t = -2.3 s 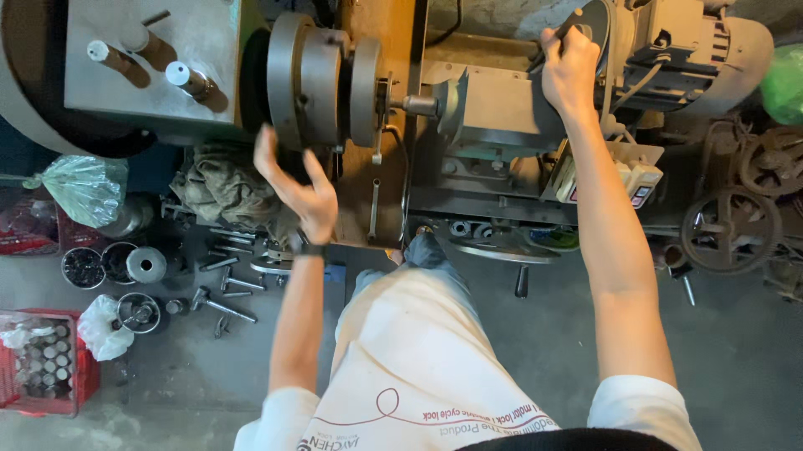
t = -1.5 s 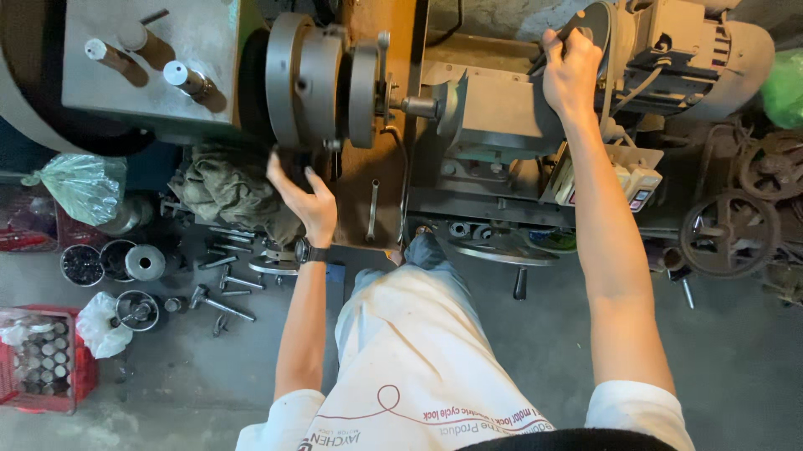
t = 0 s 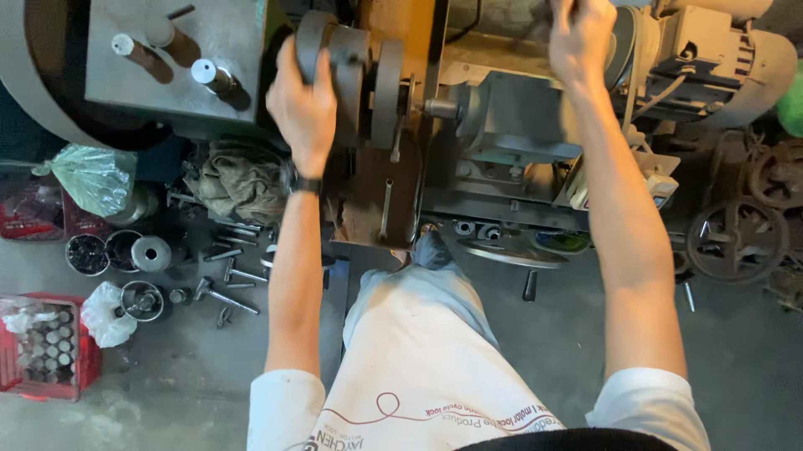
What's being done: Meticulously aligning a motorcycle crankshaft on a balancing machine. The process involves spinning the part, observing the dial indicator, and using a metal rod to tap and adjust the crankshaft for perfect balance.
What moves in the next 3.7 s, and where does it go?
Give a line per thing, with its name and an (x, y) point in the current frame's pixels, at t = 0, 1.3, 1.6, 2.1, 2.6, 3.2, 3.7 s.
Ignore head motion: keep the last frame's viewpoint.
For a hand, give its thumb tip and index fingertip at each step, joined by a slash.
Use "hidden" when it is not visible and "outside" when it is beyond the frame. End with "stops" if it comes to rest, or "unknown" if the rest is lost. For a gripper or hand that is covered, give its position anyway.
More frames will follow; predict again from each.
dark metal rod: (560, 10) (575, 44) (580, 44) stops
small chrome handwheel with handle: (297, 270) (297, 270) (300, 263) (317, 295) (317, 295) (296, 261) (317, 262)
left hand: (324, 62)/(295, 42) (276, 271)/(245, 283) (286, 259)/(258, 265) (334, 68)/(296, 30) (316, 119)/(283, 99) (292, 262)/(263, 269) (310, 169)/(288, 148)
right hand: outside (580, 38)/(568, 41) (581, 36)/(568, 40) (582, 34)/(571, 41) (580, 28)/(573, 43) (580, 32)/(570, 41) (578, 31)/(574, 51)

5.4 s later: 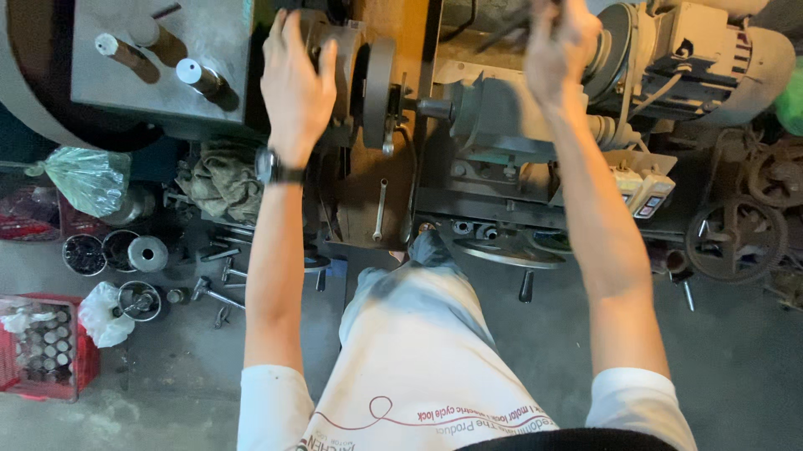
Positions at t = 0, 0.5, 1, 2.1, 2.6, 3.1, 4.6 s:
dark metal rod: (533, 15) (408, 31) (553, 10) (558, 10) (406, 30) (559, 5) (574, 43)
left hand: (326, 48)/(294, 18) (329, 19)/(299, 30) (313, 78)/(285, 60) (315, 86)/(284, 59) (329, 8)/(302, 23) (315, 60)/(288, 43) (325, 27)/outside
right hand: (545, 1)/(529, 8) outside (560, 18)/outside (561, 8)/(556, 15) outside/(406, 1) outside/(556, 1) (568, 24)/(568, 36)

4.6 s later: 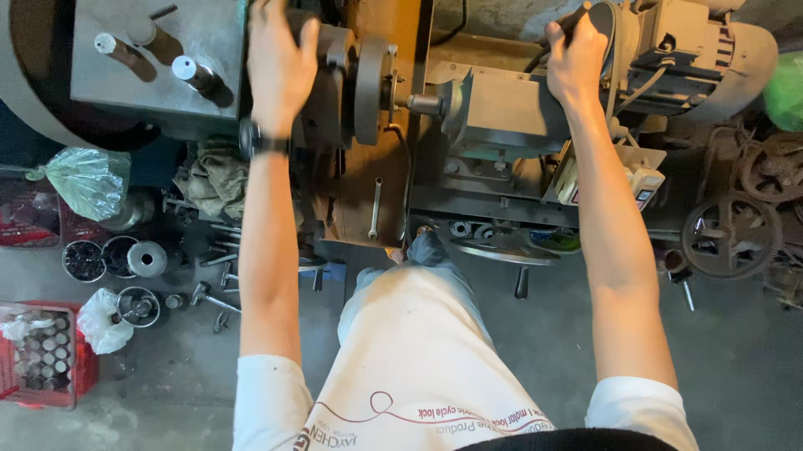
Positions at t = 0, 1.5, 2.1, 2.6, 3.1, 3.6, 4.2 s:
dark metal rod: (560, 36) (547, 38) (549, 38) (549, 35) (398, 25) (547, 2) (551, 36)
left hand: (314, 23)/outside (300, 95)/(273, 73) (314, 150)/(283, 134) (313, 34)/(287, 8) (320, 14)/(292, 25) (310, 71)/(280, 51) (322, 19)/outside
right hand: (553, 18)/(554, 30) (538, 34)/(534, 36) (545, 32)/(542, 41) (546, 27)/(544, 34) outside (548, 6)/(546, 20) (548, 33)/(536, 34)

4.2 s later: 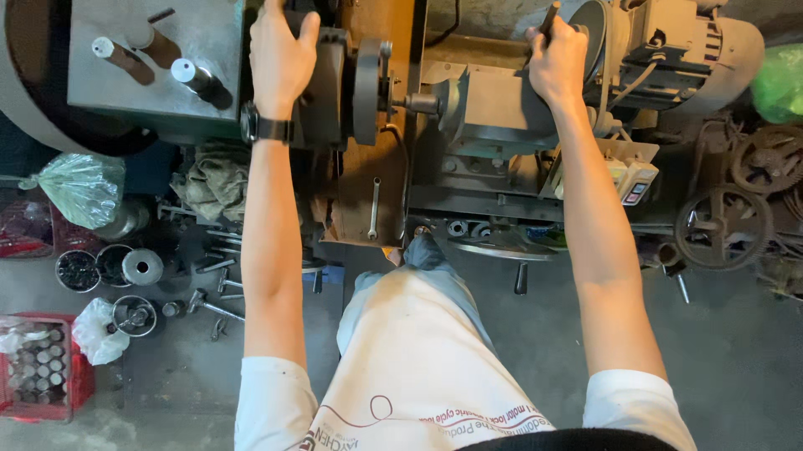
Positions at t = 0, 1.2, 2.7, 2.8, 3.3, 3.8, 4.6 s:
dark metal rod: (543, 33) (497, 24) hidden hidden hidden hidden hidden
small silver wrench: (374, 209) (374, 209) (398, 151) (395, 150) (395, 151) (403, 141) (394, 135)
left hand: (317, 17)/outside (308, 22)/(287, 16) (307, 22)/(287, 26) (306, 23)/(287, 24) (304, 32)/(281, 22) (300, 94)/(270, 68) (302, 51)/(278, 32)
right hand: (540, 30)/(529, 31) (523, 3)/(500, 18) (402, 136)/(400, 127) (396, 131)/(398, 124) (394, 127)/(398, 134) (408, 130)/(404, 129) (397, 126)/(396, 138)

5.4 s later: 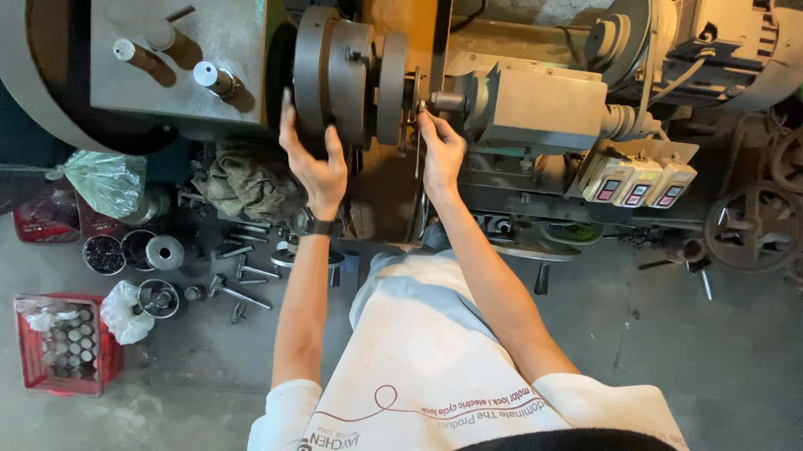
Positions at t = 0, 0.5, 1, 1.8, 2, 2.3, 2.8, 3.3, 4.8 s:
small silver wrench: (418, 143) (418, 153) (399, 191) stops
left hand: (328, 128)/(288, 107) (324, 47)/(298, 31) (329, 22)/(315, 8) unknown
right hand: (423, 120)/(421, 118) (421, 121)/(424, 124) (420, 202)/(411, 198) (416, 207)/(412, 201) (432, 190)/(433, 181) (437, 181)/(439, 173) (436, 189)/(436, 184) (431, 194)/(427, 187) outside/(563, 14)

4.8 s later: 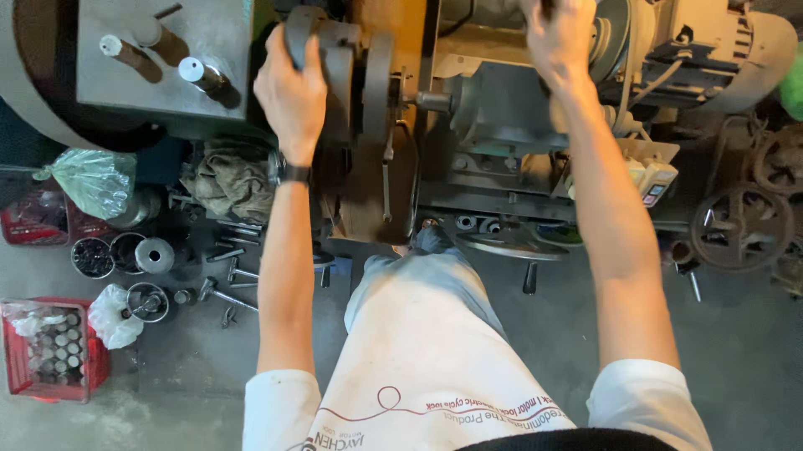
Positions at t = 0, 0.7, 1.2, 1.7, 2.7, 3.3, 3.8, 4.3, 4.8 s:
dark metal rod: (547, 8) (570, 24) (568, 24) (570, 24) (567, 26) (566, 25) (582, 14) (408, 19) (555, 10)
left hand: (312, 50)/(285, 34) outside (320, 164)/(294, 141) outside (336, 27)/(311, 1) (320, 161)/(295, 144) (316, 21)/(294, 5) (322, 19)/(293, 24) (312, 72)/(280, 50)
right hand: (533, 5)/(542, 21) (554, 22)/(557, 42) (551, 24)/(561, 52) (551, 24)/(556, 43) (551, 28)/(551, 43) (550, 26)/(561, 57) (561, 20)/(556, 27) (398, 5)/(407, 18) (547, 4)/(544, 18)

